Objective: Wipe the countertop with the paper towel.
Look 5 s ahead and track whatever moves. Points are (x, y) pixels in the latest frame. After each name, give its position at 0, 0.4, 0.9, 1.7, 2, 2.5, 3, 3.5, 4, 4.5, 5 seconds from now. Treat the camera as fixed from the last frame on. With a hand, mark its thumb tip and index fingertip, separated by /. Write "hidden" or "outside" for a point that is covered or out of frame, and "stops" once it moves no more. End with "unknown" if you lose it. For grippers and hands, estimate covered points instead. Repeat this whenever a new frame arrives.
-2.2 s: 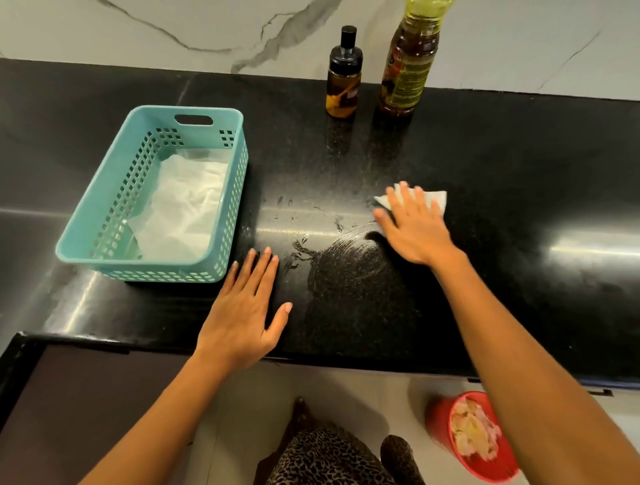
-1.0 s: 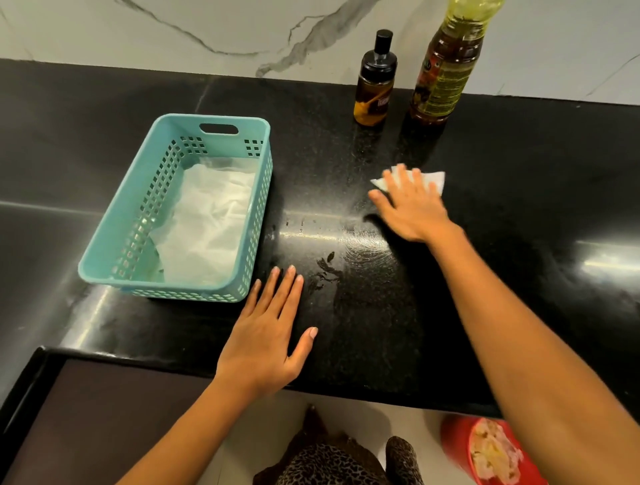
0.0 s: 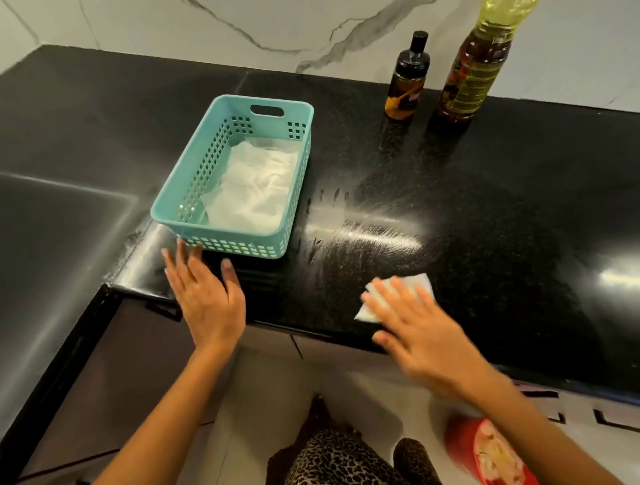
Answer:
white paper towel: (396, 296) (340, 313) (316, 305) (356, 199) (320, 240) (324, 220) (346, 186) (360, 153) (351, 160) (453, 165) (359, 205)
left hand: (226, 260)/(193, 245) (231, 255)/(182, 238) (225, 259)/(190, 242) (224, 263)/(191, 240) (224, 264)/(191, 237) (225, 263)/(193, 235) (225, 263)/(192, 233) (225, 262)/(189, 230) (225, 261)/(188, 228) (224, 265)/(187, 236) (222, 264)/(184, 233)
right hand: (374, 327)/(366, 288) (316, 361)/(313, 314) (296, 348)/(294, 299) (330, 214)/(337, 185) (308, 279)/(300, 236) (313, 258)/(298, 226) (327, 206)/(321, 183) (338, 173)/(333, 154) (334, 175)/(327, 156) (438, 175)/(438, 159) (339, 223)/(332, 199)

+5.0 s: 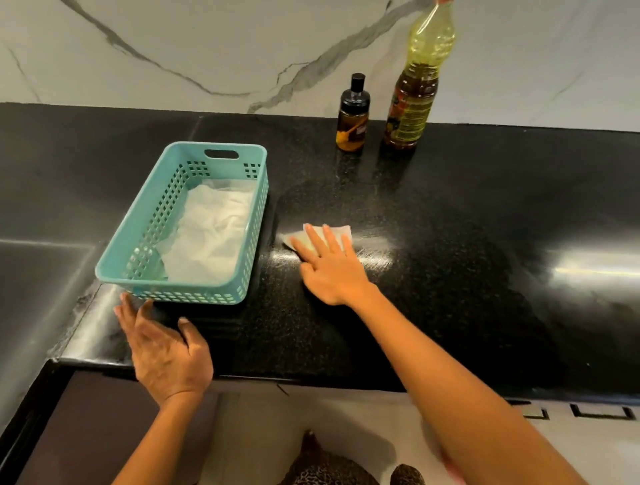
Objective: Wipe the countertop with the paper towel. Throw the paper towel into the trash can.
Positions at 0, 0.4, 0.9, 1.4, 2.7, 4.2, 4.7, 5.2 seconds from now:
white paper towel: (320, 239) (406, 248) (467, 297) (321, 350) (478, 233) (420, 283) (474, 370) (563, 477)
left hand: (182, 320)/(137, 293) (182, 320)/(138, 296) (182, 321)/(139, 299) (181, 314)/(150, 301) (358, 318)/(338, 285) (354, 314)/(339, 279) (358, 325)/(353, 287) (571, 476)/outside
right hand: (303, 259)/(293, 235) (379, 262)/(382, 234) (440, 315)/(441, 281) (305, 392)/(293, 346) (459, 245)/(447, 220) (398, 310)/(391, 275) (454, 388)/(448, 360) outside/(562, 477)

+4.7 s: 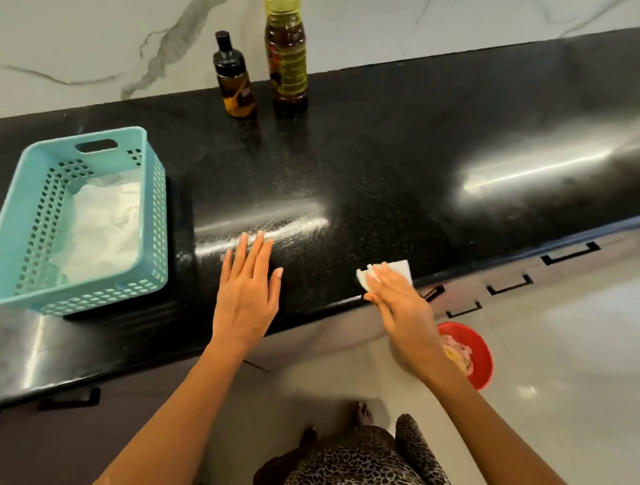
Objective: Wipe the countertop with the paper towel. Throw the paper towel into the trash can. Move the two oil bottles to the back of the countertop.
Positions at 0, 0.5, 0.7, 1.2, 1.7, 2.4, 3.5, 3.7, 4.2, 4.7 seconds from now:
white paper towel: (385, 274) (464, 329) (501, 348) (507, 359) (492, 352) (561, 367) hidden hidden hidden hidden
left hand: (280, 270)/(268, 239) (469, 326)/(481, 332) (501, 346)/(507, 344) (509, 353)/(503, 349) (491, 342)/(489, 343) (572, 314)/(579, 314) (251, 58)/(210, 31) (257, 53)/(218, 34) (254, 70)/(214, 54) (256, 81)/(230, 72)
right hand: (376, 295)/(368, 275) (465, 338)/(465, 330) (503, 362)/(500, 345) (505, 370)/(509, 369) (498, 366)/(496, 362) (578, 330)/(575, 315) (268, 35)/outside (268, 31)/outside (261, 54)/(290, 25) (269, 64)/(296, 37)

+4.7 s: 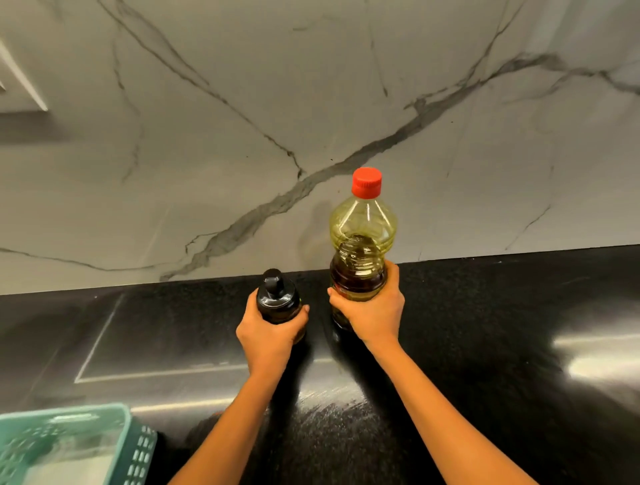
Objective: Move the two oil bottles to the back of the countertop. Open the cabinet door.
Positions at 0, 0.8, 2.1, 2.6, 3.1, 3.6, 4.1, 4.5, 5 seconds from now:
large oil bottle with red cap: (360, 254) outside hidden hidden hidden hidden hidden hidden hidden
left hand: (308, 307)/(278, 290) outside outside unknown
right hand: (329, 291)/(368, 258) outside unknown

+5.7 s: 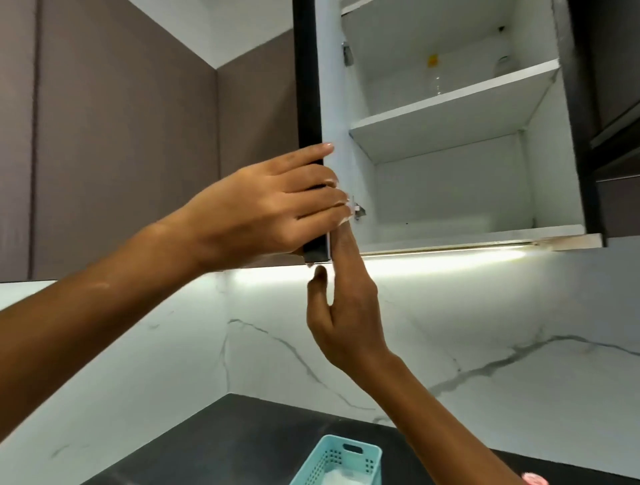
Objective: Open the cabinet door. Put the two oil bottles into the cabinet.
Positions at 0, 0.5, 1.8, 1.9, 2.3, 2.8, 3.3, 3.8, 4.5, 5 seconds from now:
small oil bottle with black cap: outside outside outside outside outside outside (432, 413) (438, 207) (436, 213) (435, 212)
large oil bottle with red cap: (535, 480) (535, 480) (535, 480) (535, 480) outside outside (488, 373) (492, 191) (491, 183) (490, 189)
brown cabinet door with instruction sheet: (320, 120) (276, 141) (294, 188) stops
left hand: (317, 209)/(331, 196) (181, 243)/(209, 225) (398, 460)/(394, 427) outside/(414, 459) outside outside (457, 430)/(435, 412) (458, 207)/(439, 204) (451, 211)/(429, 212) (452, 217)/(415, 194)
right hand: (303, 266)/(329, 211) (230, 288)/(242, 235) (424, 436)/(430, 386) (464, 473)/(481, 420) outside outside (475, 433)/(512, 394) (473, 216)/(498, 185) (472, 196)/(490, 180) (495, 205)/(486, 180)

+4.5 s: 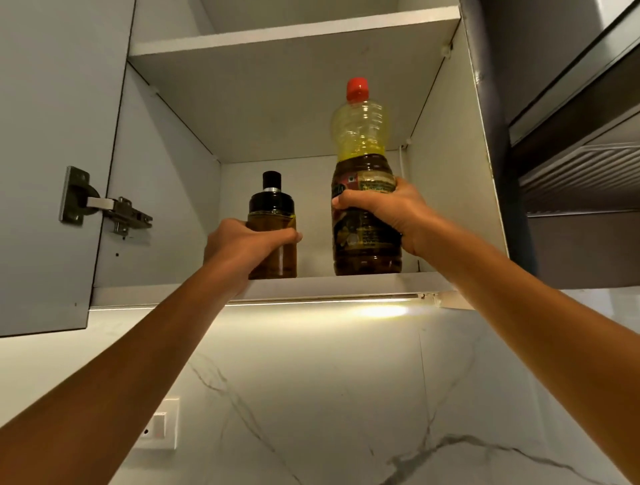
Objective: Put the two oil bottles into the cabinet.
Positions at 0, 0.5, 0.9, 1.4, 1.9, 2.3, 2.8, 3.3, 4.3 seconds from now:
small oil bottle with black cap: (272, 230) (270, 229) (270, 229) (270, 229) (270, 229) (270, 229) (273, 236) (289, 250) (280, 251)
large oil bottle with red cap: (364, 182) (360, 185) (358, 187) (343, 213) (345, 218) stops
left hand: (300, 229)/(266, 230) (297, 238)/(238, 191) (276, 246)/(250, 188) (274, 248)/(252, 190) (271, 249)/(252, 191) (270, 245)/(243, 187) (256, 237)/(232, 186) (251, 237)/(236, 187) (251, 315)/(231, 242)
right hand: (332, 201)/(364, 186) (367, 217)/(353, 166) (404, 266)/(345, 246) (392, 261)/(340, 268) (389, 256)/(341, 266) (343, 216)/(282, 199) (331, 254)/(267, 259) (336, 262)/(290, 268) (335, 248)/(273, 203)

